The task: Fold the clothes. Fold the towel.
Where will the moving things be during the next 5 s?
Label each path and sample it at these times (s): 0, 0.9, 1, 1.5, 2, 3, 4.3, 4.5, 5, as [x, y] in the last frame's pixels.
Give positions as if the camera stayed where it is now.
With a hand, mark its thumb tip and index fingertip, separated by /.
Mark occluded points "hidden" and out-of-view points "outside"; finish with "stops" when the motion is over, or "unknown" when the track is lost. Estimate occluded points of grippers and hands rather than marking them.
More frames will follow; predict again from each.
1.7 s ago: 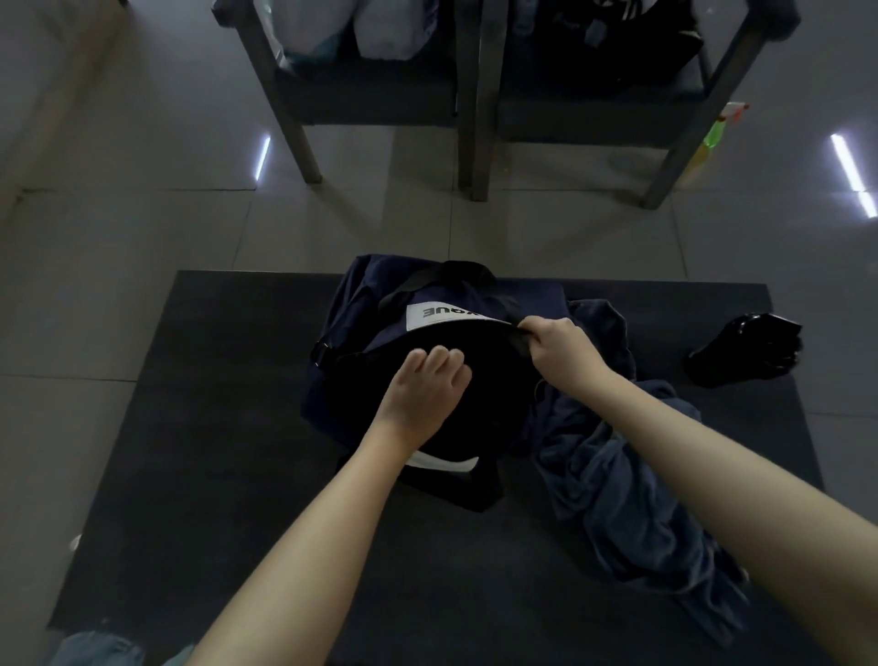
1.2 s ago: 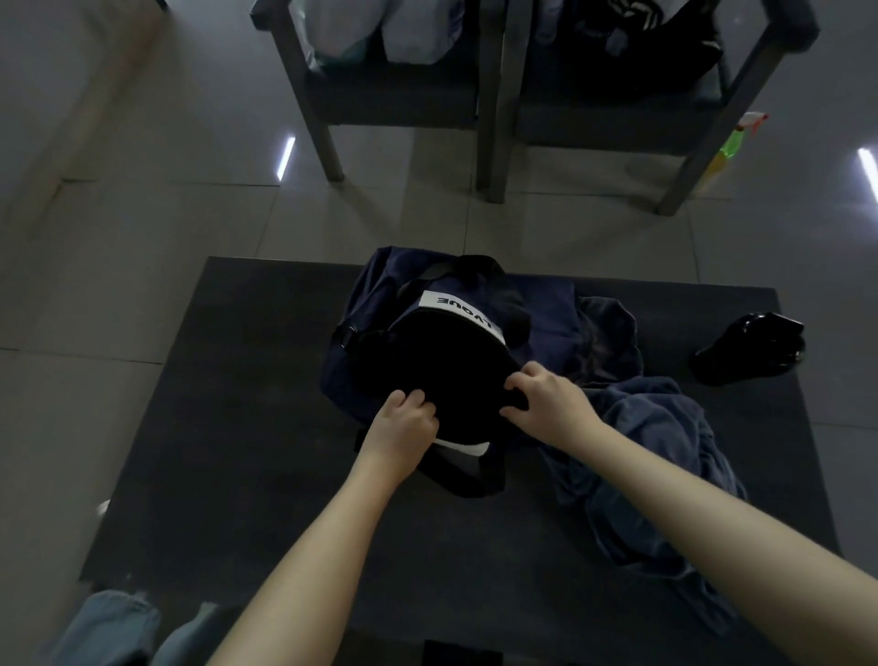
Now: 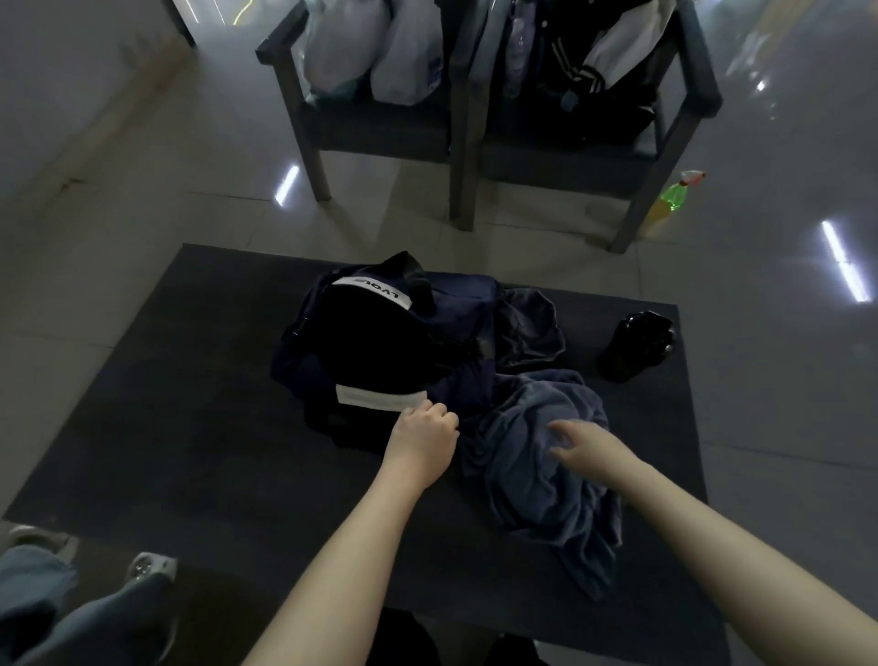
blue-gray towel: [543, 460] [541, 456] [541, 457] [545, 471] [563, 537] [577, 510] [601, 522] [604, 521] [592, 541]
left hand: [456, 420]/[452, 412] [491, 499]/[494, 503] [492, 504]/[489, 506] [509, 488]/[507, 493] [495, 529]/[504, 533] [529, 513]/[539, 500] [603, 504]/[589, 505] [574, 505]/[576, 511] [536, 516]/[554, 526]
right hand: [548, 443]/[546, 418] [562, 511]/[566, 473] [554, 509]/[561, 472] [550, 520]/[557, 473] [570, 579]/[584, 562] [630, 501]/[611, 462] [631, 562]/[614, 555] [691, 535]/[700, 516] [719, 567]/[720, 553]

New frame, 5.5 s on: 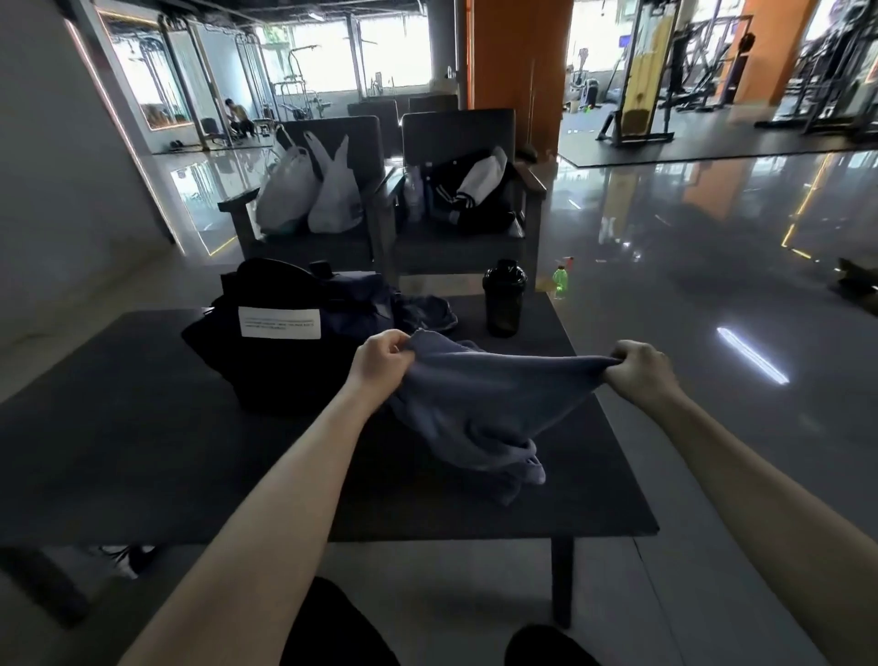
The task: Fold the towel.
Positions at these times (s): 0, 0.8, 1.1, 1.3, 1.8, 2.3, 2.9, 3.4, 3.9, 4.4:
blue-gray towel: [491, 402] [481, 388] [475, 386] [476, 409] [482, 392] [479, 388] [467, 378] [458, 385] [460, 396] [466, 394]
left hand: [409, 353]/[416, 353] [387, 322]/[396, 331] [393, 315]/[400, 323] [411, 328]/[402, 326] [479, 389]/[460, 406] [481, 414]/[476, 420] [465, 389]/[424, 400] [425, 376]/[438, 366] [408, 402]/[373, 408] [441, 424]/[451, 421]
right hand: [610, 372]/[606, 370] [564, 322]/[552, 331] [543, 312]/[541, 327] [522, 335]/[524, 342] [526, 403]/[526, 403] [523, 420]/[520, 408] [488, 396]/[492, 398] [495, 367]/[489, 371] [504, 395]/[501, 392] [522, 391]/[511, 389]

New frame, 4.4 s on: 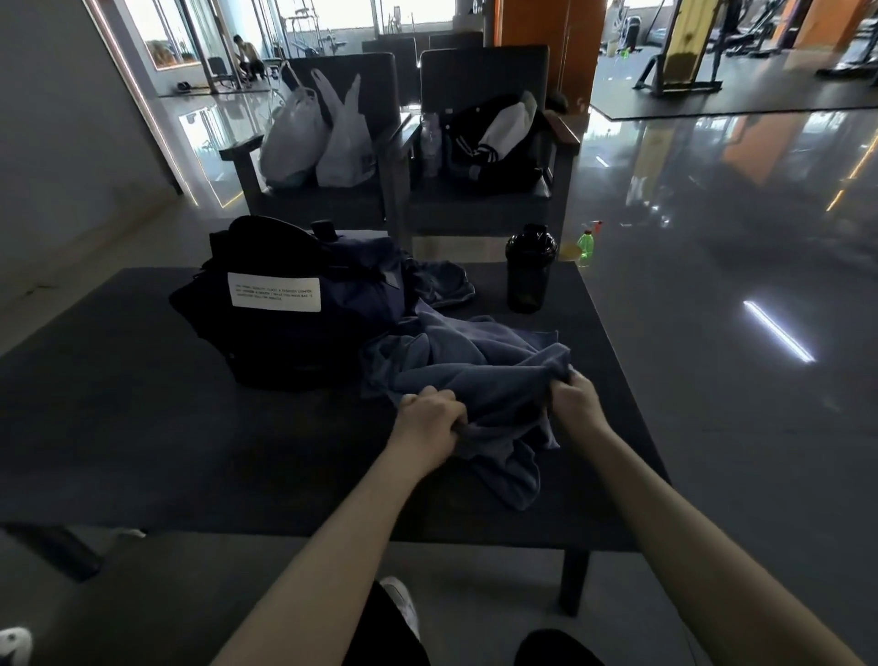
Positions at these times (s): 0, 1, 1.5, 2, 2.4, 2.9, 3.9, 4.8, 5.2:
blue-gray towel: [483, 382] [482, 396] [484, 416] [485, 443] [506, 463] [525, 510] [511, 514] [502, 449] [505, 452]
left hand: [453, 416]/[464, 412] [461, 497]/[442, 450] [442, 493]/[453, 473] [413, 482]/[408, 478] [445, 452]/[439, 456] [447, 466]/[456, 471] [391, 480]/[402, 490] [426, 407]/[425, 419] [451, 418]/[446, 417]
right hand: [547, 381]/[535, 378] [529, 435]/[524, 416] [511, 470]/[537, 415] [543, 436]/[559, 416] [493, 512]/[491, 488] [625, 487]/[663, 549] [652, 486]/[644, 483] [588, 421]/[584, 407] [588, 455]/[612, 438]

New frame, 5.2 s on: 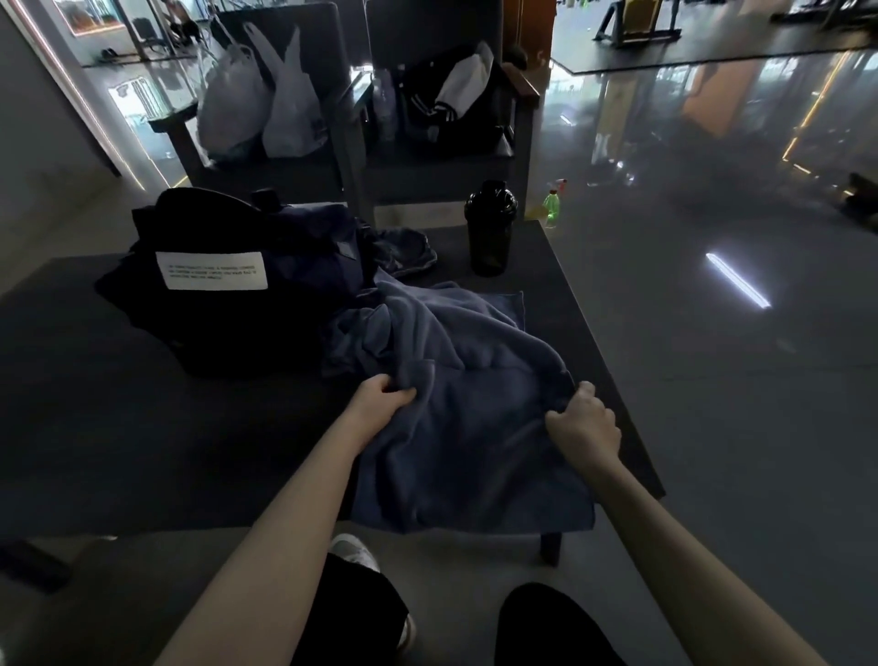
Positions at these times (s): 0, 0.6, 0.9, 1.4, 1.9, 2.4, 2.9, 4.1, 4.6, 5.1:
blue-gray towel: [473, 419] [479, 421] [478, 423] [480, 426] [485, 419] [478, 411] [485, 412] [486, 417] [486, 428] [483, 439]
left hand: [416, 390]/[411, 389] [400, 408]/[367, 400] [381, 437]/[375, 456] [383, 453]/[368, 469] [391, 345]/[385, 351] [392, 291]/[380, 302] [390, 297]/[386, 300] [381, 306]/[389, 297] [364, 362]/[367, 357] [387, 430]/[391, 426]
right hand: [556, 414]/[579, 395] [574, 411]/[597, 403] [597, 455]/[610, 439] [604, 455]/[614, 451] [552, 364]/[560, 363] [515, 317]/[520, 320] [555, 301]/[552, 302] [562, 327]/[569, 335] [582, 379]/[591, 389] [576, 424]/[566, 426]

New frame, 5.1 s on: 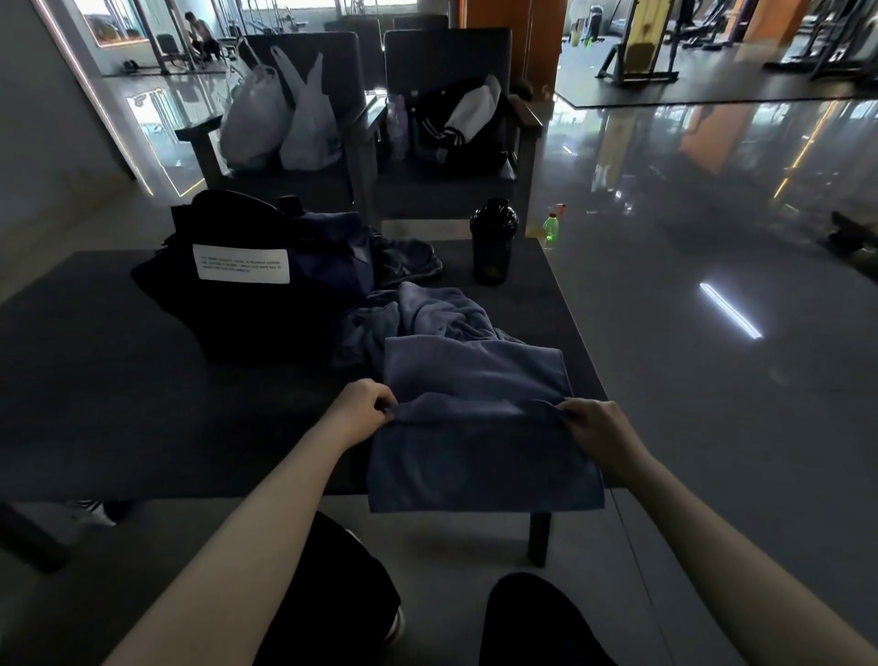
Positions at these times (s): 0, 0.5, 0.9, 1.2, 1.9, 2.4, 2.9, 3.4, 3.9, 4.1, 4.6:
blue-gray towel: [480, 426] [481, 423] [480, 424] [481, 429] [477, 414] [471, 434] [472, 440] [479, 437] [473, 421] [463, 428] [460, 433]
left hand: [392, 414]/[396, 410] [366, 427]/[388, 439] [395, 375]/[368, 357] [404, 358]/[390, 329] [371, 354]/[379, 358] [364, 436]/[377, 439] [390, 442]/[379, 473] [411, 430]/[366, 388] [397, 400]/[375, 380] [386, 400]/[351, 382] [384, 419]/[360, 419]
right hand: [565, 416]/[556, 418] [578, 426]/[570, 430] [555, 396]/[557, 372] [551, 368]/[547, 332] [581, 360]/[569, 351] [576, 443]/[571, 443] [565, 449]/[573, 471] [562, 414]/[577, 387] [564, 382]/[570, 378] [553, 394]/[568, 371] [490, 426]/[504, 387]

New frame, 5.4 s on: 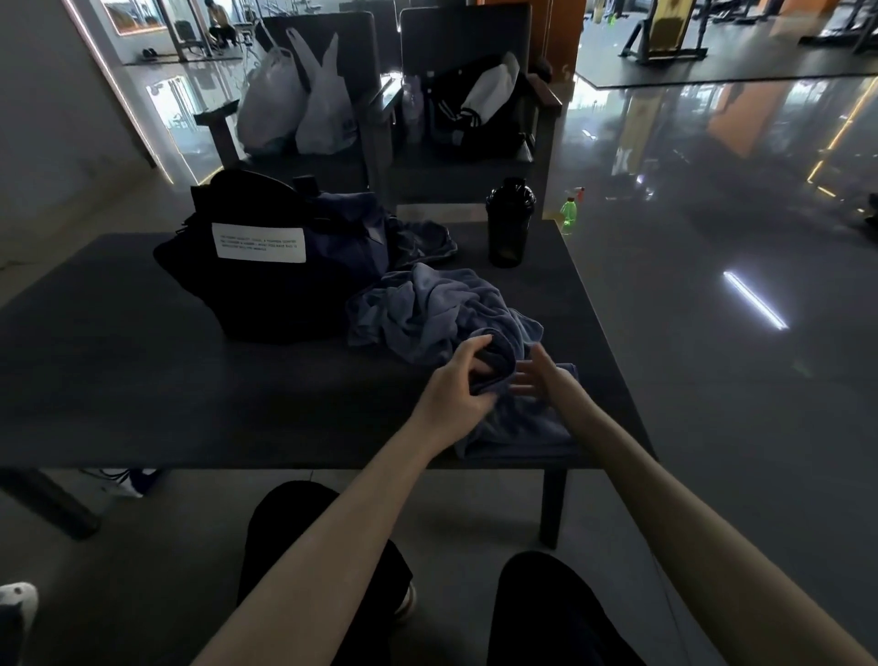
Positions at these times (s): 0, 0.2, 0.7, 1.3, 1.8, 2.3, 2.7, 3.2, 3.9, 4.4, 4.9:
blue-gray towel: [514, 405] [521, 404] [543, 399] [543, 421] [547, 416] [548, 424] [551, 422] [550, 408] [556, 339] [548, 299] [539, 277]
left hand: [499, 389]/[490, 333] [518, 381]/[510, 343] [507, 372]/[500, 338] [517, 375]/[486, 400] [523, 382]/[490, 388] [502, 371]/[487, 393] [525, 391]/[526, 367] [480, 377]/[475, 363] [451, 353]/[442, 337] [440, 358]/[432, 352] [440, 355]/[432, 347]
right hand: [528, 346]/[501, 367] [519, 360]/[507, 369] [570, 373]/[576, 386] [577, 379]/[585, 378] [576, 370]/[586, 365] [558, 393]/[555, 364] [558, 393]/[562, 358] [533, 404]/[552, 367] [529, 342]/[555, 309] [515, 309]/[529, 285] [506, 287]/[519, 264]

